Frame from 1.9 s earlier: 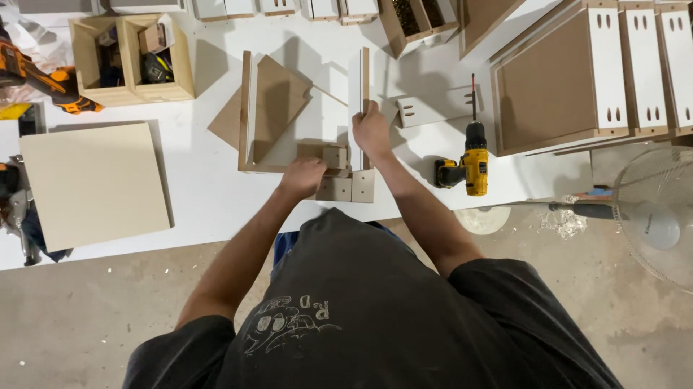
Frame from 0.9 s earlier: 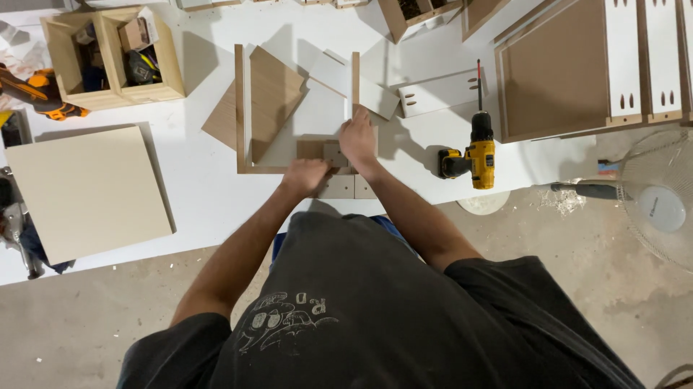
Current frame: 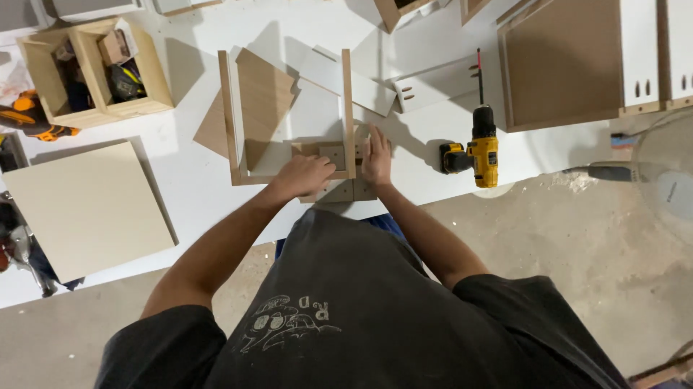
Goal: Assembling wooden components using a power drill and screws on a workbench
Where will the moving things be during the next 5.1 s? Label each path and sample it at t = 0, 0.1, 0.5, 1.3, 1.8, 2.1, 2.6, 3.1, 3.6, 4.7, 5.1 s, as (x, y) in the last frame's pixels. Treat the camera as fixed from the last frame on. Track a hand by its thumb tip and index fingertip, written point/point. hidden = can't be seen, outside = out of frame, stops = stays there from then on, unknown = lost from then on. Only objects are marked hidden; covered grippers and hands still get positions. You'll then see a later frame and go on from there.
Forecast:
white grooved side panel: (349, 111) (347, 113) (335, 106) (331, 92) (330, 87) (324, 82) (325, 83) (324, 81) (328, 88) (325, 96) (325, 96)
L-shaped wooden panel assembly: (265, 180) (266, 181) (270, 189) (262, 195) (261, 198) (281, 191) (289, 185) (282, 187) (256, 189) (285, 186) (285, 186)
wooden block corner jig: (345, 173) (344, 173) (346, 163) (348, 146) stops
left hand: (326, 183)/(327, 174) (327, 182)/(326, 175) (332, 178)/(332, 168) (350, 158)/(334, 157) (353, 161)/(340, 141) (362, 155)/(366, 126) (358, 149)/(368, 124) (362, 150)/(368, 126) (358, 159)/(361, 134) (369, 198)/(366, 199) (354, 202)/(353, 201)
right hand: (366, 142)/(370, 124) (365, 143)/(369, 124) (354, 130)/(356, 116) (352, 144)/(356, 142) (360, 140)/(366, 135) (397, 1)/outside outside outside (398, 134)/(402, 135) (441, 176)/(475, 177) (445, 161)/(470, 160)

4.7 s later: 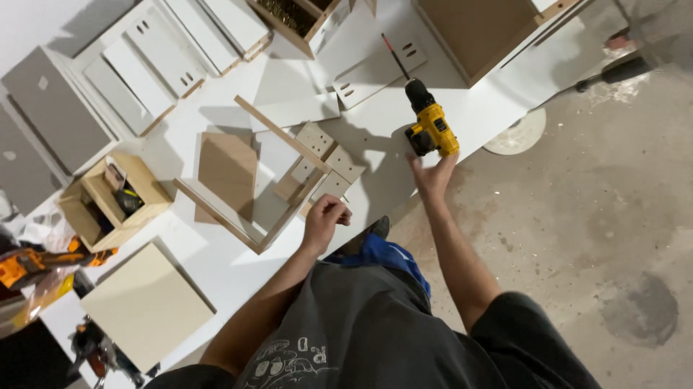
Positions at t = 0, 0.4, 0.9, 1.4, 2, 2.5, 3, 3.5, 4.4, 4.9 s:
white grooved side panel: (281, 133) (281, 133) (281, 133) (281, 133) (281, 133) (281, 133) (281, 133) (281, 133) (264, 124) (263, 122)
yellow cordless drill: (434, 122) (431, 123) (429, 125) (429, 125) (432, 127) (413, 184) (342, 298) (333, 324) (355, 195) (353, 195)
small screw: (345, 200) (355, 204) (366, 208) (364, 201) hidden hidden (251, 216) (263, 232) (364, 97) (363, 91)
left hand: (344, 206)/(343, 209) (348, 214)/(349, 214) (354, 212)/(353, 201) (359, 201)/(361, 195) (361, 205)/(363, 203) (318, 216)/(318, 218) (242, 218)/(240, 218) (253, 230)/(252, 226) (311, 170)/(307, 155) (314, 170)/(325, 153)
right hand: (411, 157)/(443, 143) (413, 140)/(435, 129) (362, 226)/(370, 211) (366, 213)/(371, 207) (420, 158)/(445, 150) (402, 193)/(398, 187) (322, 297)/(322, 300) (315, 316)/(318, 317) (342, 192)/(356, 190) (337, 213)/(356, 211)

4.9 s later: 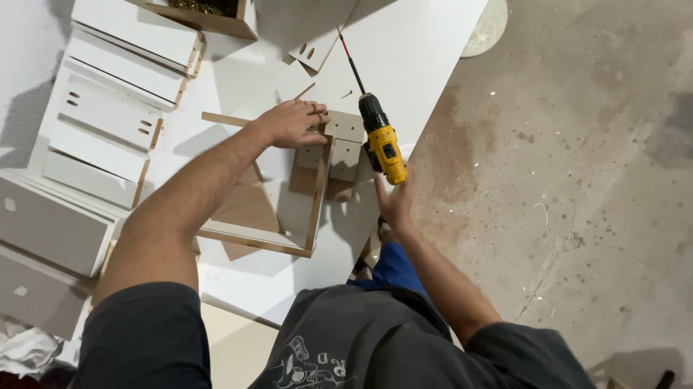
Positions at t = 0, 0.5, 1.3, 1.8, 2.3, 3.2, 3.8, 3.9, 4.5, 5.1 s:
white grooved side panel: (251, 124) (254, 127) (262, 125) (262, 124) (264, 125) (265, 124) (266, 123) stops
yellow cordless drill: (382, 145) (384, 147) (384, 147) (384, 147) (383, 148) (347, 251) (347, 246) stops
small screw: (338, 29) (339, 29) (339, 29) (339, 29) (344, 30) (338, 158) (340, 152) stops
left hand: (328, 142)/(328, 122) (329, 141)/(335, 124) (340, 160)/(341, 111) stops
right hand: (373, 174)/(391, 161) (338, 191)/(355, 165) (317, 187)/(359, 160) (331, 194)/(363, 169) (374, 155)/(374, 150) (365, 247)/(358, 237) (363, 239)/(356, 232) (361, 240)/(356, 233) (360, 237)/(358, 241) (359, 238)/(357, 241)

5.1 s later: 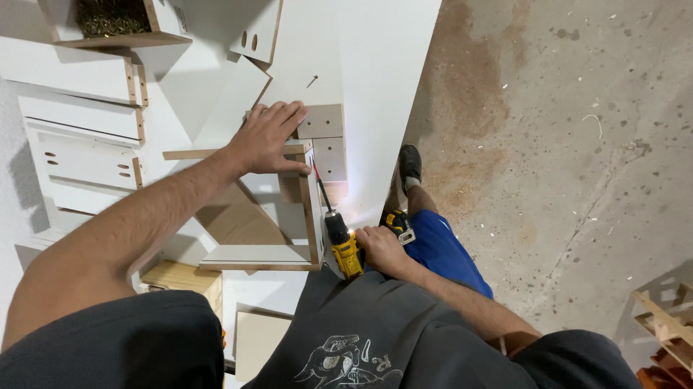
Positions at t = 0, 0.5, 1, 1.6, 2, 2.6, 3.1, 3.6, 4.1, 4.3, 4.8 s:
white grooved side panel: (222, 153) (222, 151) (222, 150) (224, 149) (224, 156) (230, 166) stops
yellow cordless drill: (344, 251) (345, 250) (343, 247) (343, 243) (346, 246) (416, 247) (437, 273) (424, 292) (405, 302) (381, 290) (365, 270)
small screw: (312, 81) (312, 81) (312, 81) (312, 81) (312, 81) (312, 81) (355, 151) (322, 209) (330, 220) (334, 197) (325, 163)
left hand: (312, 172)/(307, 110) (312, 174)/(309, 111) (313, 173)/(309, 111) (312, 171)/(309, 112) (313, 174)/(310, 113) (305, 95)/(298, 80) (350, 144)/(350, 124) (318, 202)/(317, 192) (330, 216)/(326, 198) (332, 188)/(323, 176) (291, 179)/(287, 134)
right hand: (362, 237)/(361, 241) (362, 238)/(362, 242) (362, 234)/(364, 240) (358, 233)/(363, 237) (363, 233)/(365, 234) (422, 237)/(418, 215) (430, 258)/(423, 231) (415, 278)/(411, 253) (403, 292)/(397, 271) (401, 271)/(386, 265) (385, 254)/(378, 254)

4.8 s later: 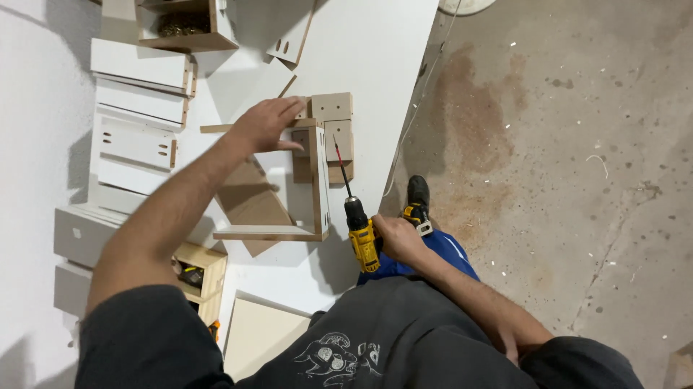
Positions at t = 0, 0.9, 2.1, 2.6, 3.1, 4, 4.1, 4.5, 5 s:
yellow cordless drill: (363, 239) (355, 231) (352, 229) (349, 230) (349, 227) (351, 228) (351, 228) (351, 227) (348, 223)
small screw: (335, 139) (325, 138) (322, 142) (322, 141) (322, 141) (322, 142) (322, 142) (322, 141) (321, 136)
left hand: (304, 148)/(304, 105) (307, 147)/(322, 118) (309, 148)/(320, 127) (309, 148)/(320, 128) (309, 149)/(319, 128) (309, 147)/(323, 124) (309, 147)/(323, 123) (309, 148)/(325, 118) (308, 149)/(314, 120)
right hand: (384, 231)/(376, 229) (374, 219)/(367, 217) (371, 217)/(365, 216) (370, 217)/(361, 215) (369, 215)/(361, 213) (370, 216)/(362, 215) (370, 216)/(363, 215) (371, 216)/(362, 213) (368, 210)/(360, 208)

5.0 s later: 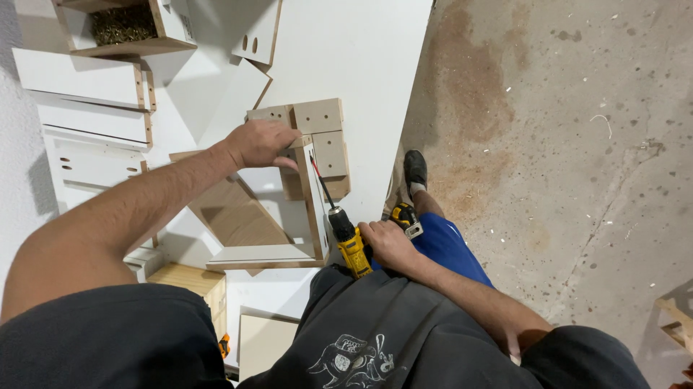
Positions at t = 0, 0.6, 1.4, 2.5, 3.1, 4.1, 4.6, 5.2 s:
left hand: (297, 171)/(299, 136) (300, 174)/(300, 139) (301, 174)/(284, 145) stops

